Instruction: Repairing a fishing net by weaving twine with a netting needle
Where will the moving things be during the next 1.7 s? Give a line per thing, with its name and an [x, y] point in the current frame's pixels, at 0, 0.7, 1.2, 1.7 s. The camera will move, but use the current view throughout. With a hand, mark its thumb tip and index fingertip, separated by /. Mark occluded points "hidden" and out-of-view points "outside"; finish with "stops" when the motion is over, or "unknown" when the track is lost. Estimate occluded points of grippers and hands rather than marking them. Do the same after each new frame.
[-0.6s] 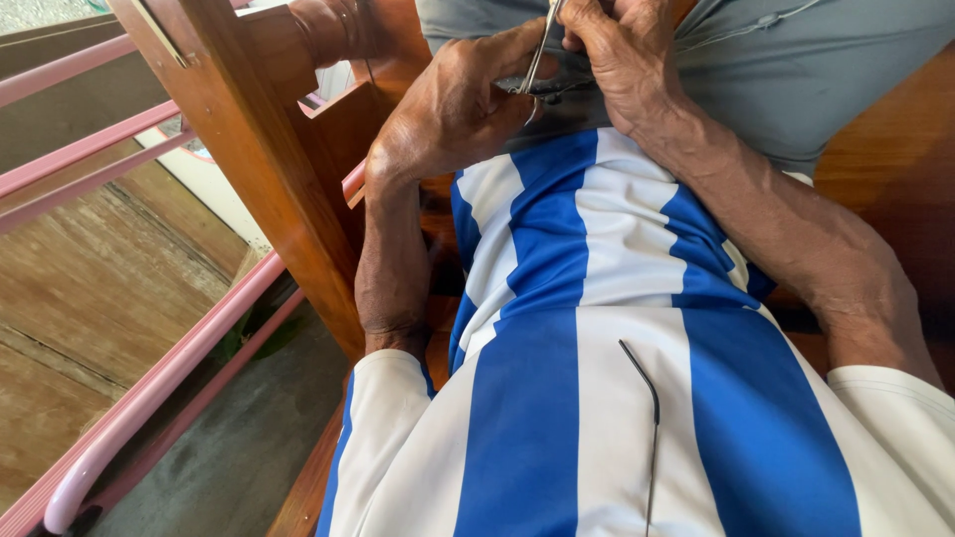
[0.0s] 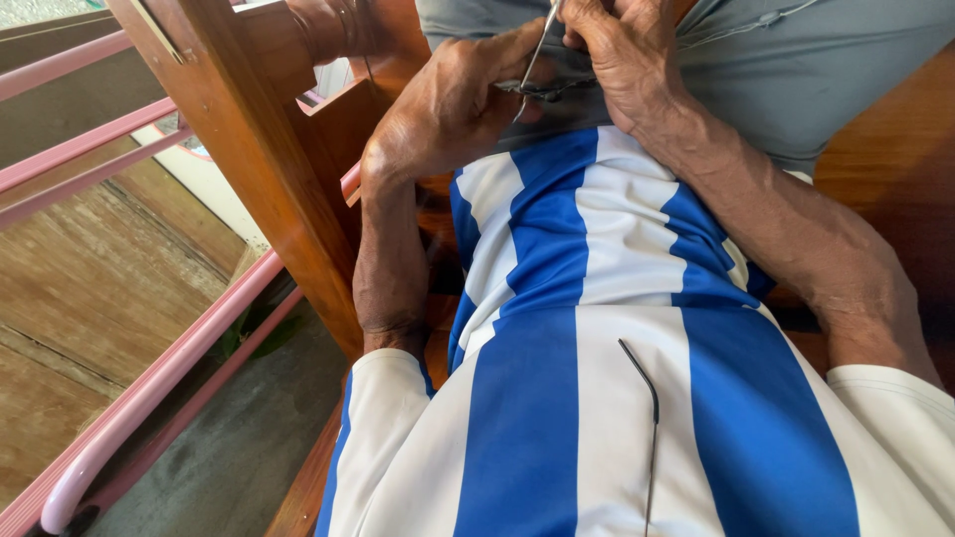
small metal scissors: [533, 63] [547, 63] [557, 47] [559, 39]
left hand: [508, 96]/[560, 68] [519, 113]/[572, 66] [525, 94]/[564, 70] [525, 82]/[577, 41]
right hand: outside/[576, 13] outside outside/[635, 14] outside/[629, 2]

